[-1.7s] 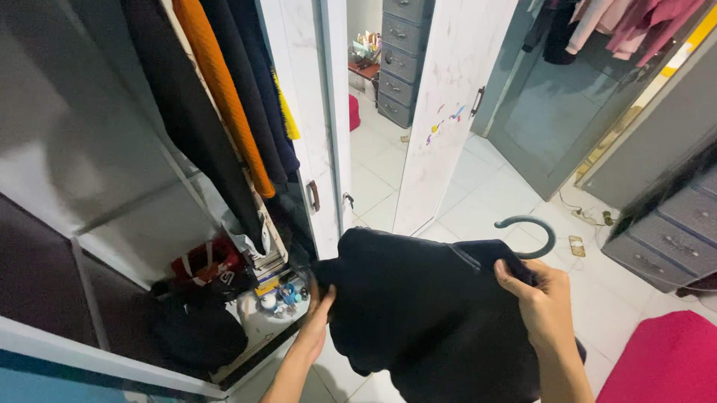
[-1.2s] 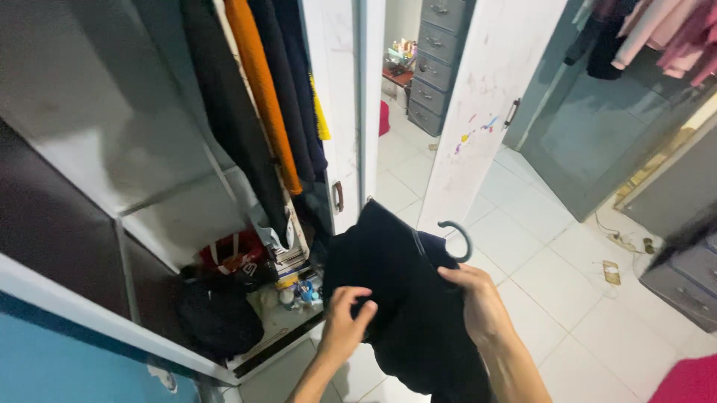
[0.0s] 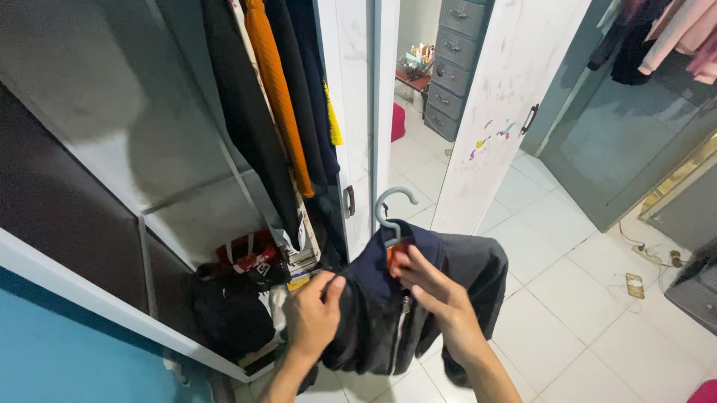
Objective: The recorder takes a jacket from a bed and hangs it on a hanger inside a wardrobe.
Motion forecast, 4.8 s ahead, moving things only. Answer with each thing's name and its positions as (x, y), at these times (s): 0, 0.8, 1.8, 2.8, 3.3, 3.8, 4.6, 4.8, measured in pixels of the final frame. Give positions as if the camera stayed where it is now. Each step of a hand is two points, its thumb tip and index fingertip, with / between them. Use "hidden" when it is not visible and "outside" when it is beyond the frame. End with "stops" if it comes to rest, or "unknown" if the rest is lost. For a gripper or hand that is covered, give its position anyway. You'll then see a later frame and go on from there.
dark zip-up jacket: (398, 308) (382, 340) (376, 336) (322, 354) (272, 369) (216, 374) (194, 225) (206, 209)
gray plastic hanger: (392, 226) (372, 252) (361, 262) (314, 303) (233, 340) (180, 308) (133, 79) (113, 1)
left hand: (341, 276)/(335, 283) (323, 288)/(323, 268) (344, 243)/(355, 252) (271, 367)/(260, 347) unknown
right hand: (414, 287)/(410, 249) (437, 285)/(440, 274) (438, 283)/(438, 272) (335, 304)/(334, 294) (254, 331)/(247, 322) (193, 294)/(194, 288) (251, 166)/(253, 138) (254, 158)/(262, 135)

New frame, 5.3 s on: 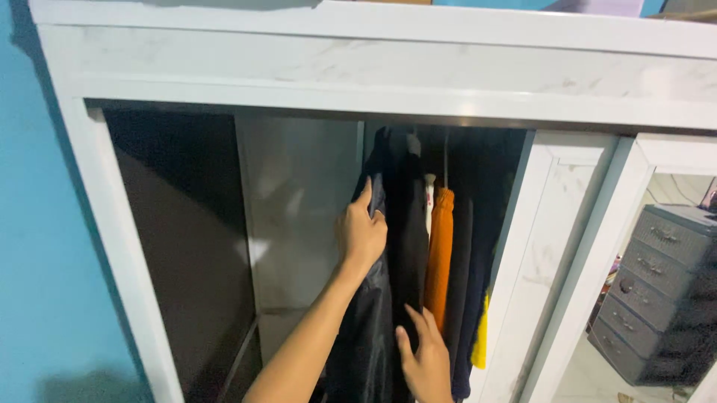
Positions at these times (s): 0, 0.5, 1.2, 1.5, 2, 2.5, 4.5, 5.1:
dark zip-up jacket: (364, 302) (364, 278) (369, 284) (363, 257) (362, 269) (364, 283) (357, 334) (364, 291)
left hand: (379, 213)/(369, 179) (376, 183)/(370, 173) (381, 204)/(368, 179) (370, 245)/(355, 211) (367, 331)/(333, 296) outside/(338, 368) (303, 356)/(317, 334) (303, 362)/(328, 330)
right hand: (400, 328)/(410, 307) (392, 321)/(397, 296) (393, 323)/(399, 296) (394, 327)/(401, 298) (395, 371)/(409, 338) outside/(405, 399) outside (391, 360)/(408, 363)

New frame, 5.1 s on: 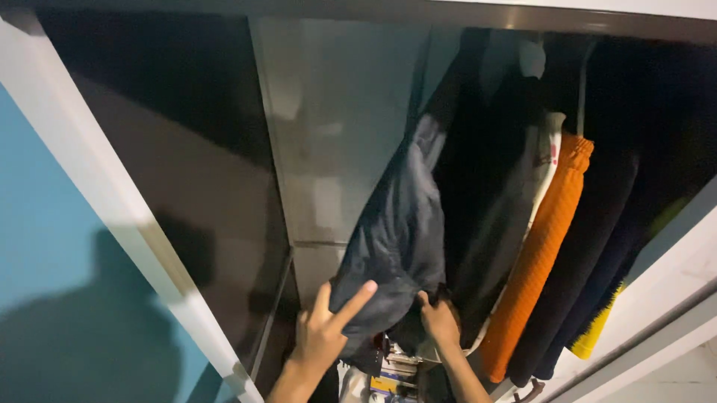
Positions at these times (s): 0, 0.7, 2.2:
dark zip-up jacket: (398, 229) (432, 214) (429, 234)
left hand: (338, 312)/(368, 285) (426, 366)/(449, 332) (355, 370)/(340, 328)
right hand: (420, 293)/(435, 294) (432, 335)/(414, 337) outside

